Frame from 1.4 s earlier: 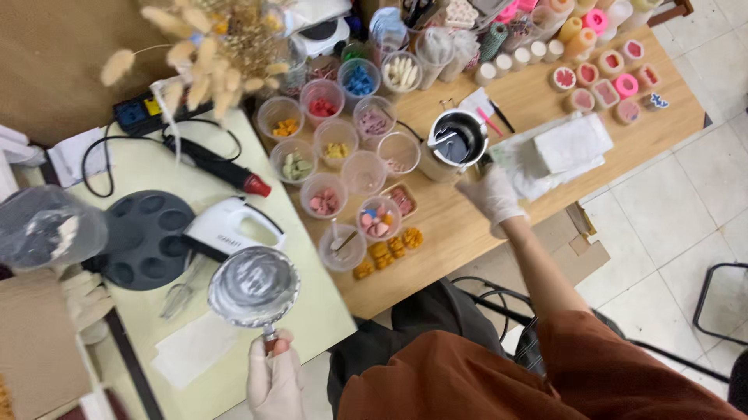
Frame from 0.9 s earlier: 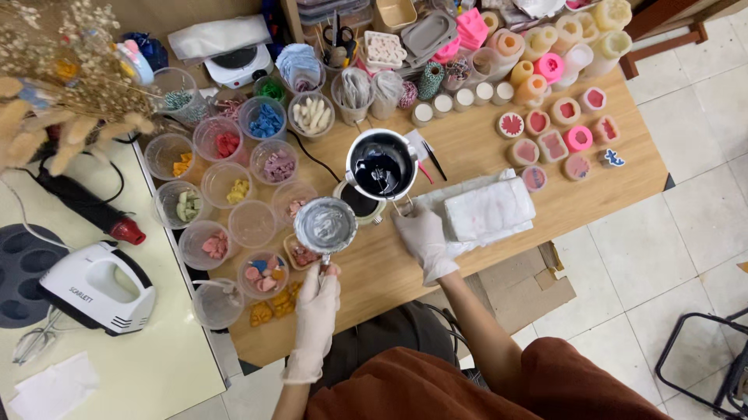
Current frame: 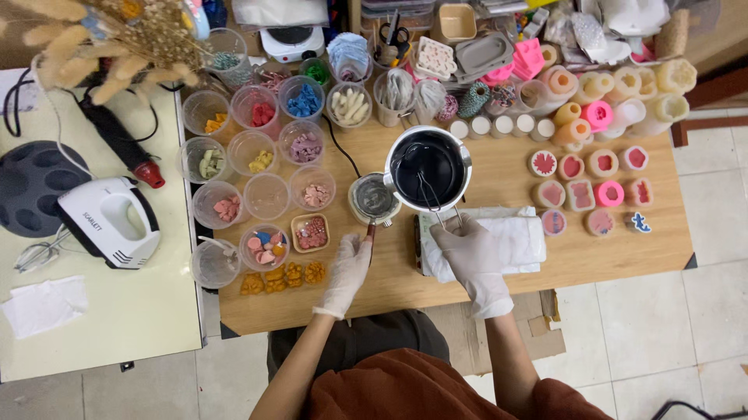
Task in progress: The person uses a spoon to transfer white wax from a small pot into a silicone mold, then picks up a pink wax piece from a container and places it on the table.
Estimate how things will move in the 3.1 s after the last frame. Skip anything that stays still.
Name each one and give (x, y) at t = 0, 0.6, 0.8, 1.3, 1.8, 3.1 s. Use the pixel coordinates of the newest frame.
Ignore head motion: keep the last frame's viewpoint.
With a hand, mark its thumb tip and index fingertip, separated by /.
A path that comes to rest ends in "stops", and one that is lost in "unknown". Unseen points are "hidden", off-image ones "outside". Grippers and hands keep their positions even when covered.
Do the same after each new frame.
steel melting pot of dark wax: (428, 169) (117, 264) (1, 315) outside outside outside
left hand: (365, 244)/(357, 240) (221, 350)/(230, 339) (127, 396)/(148, 384) outside (100, 404)/(120, 389) (289, 340)/(288, 335)
right hand: (433, 227)/(442, 234) (187, 306)/(207, 299) (85, 342)/(106, 330) (48, 342)/(70, 331) (52, 353)/(68, 320) (382, 225)/(387, 226)

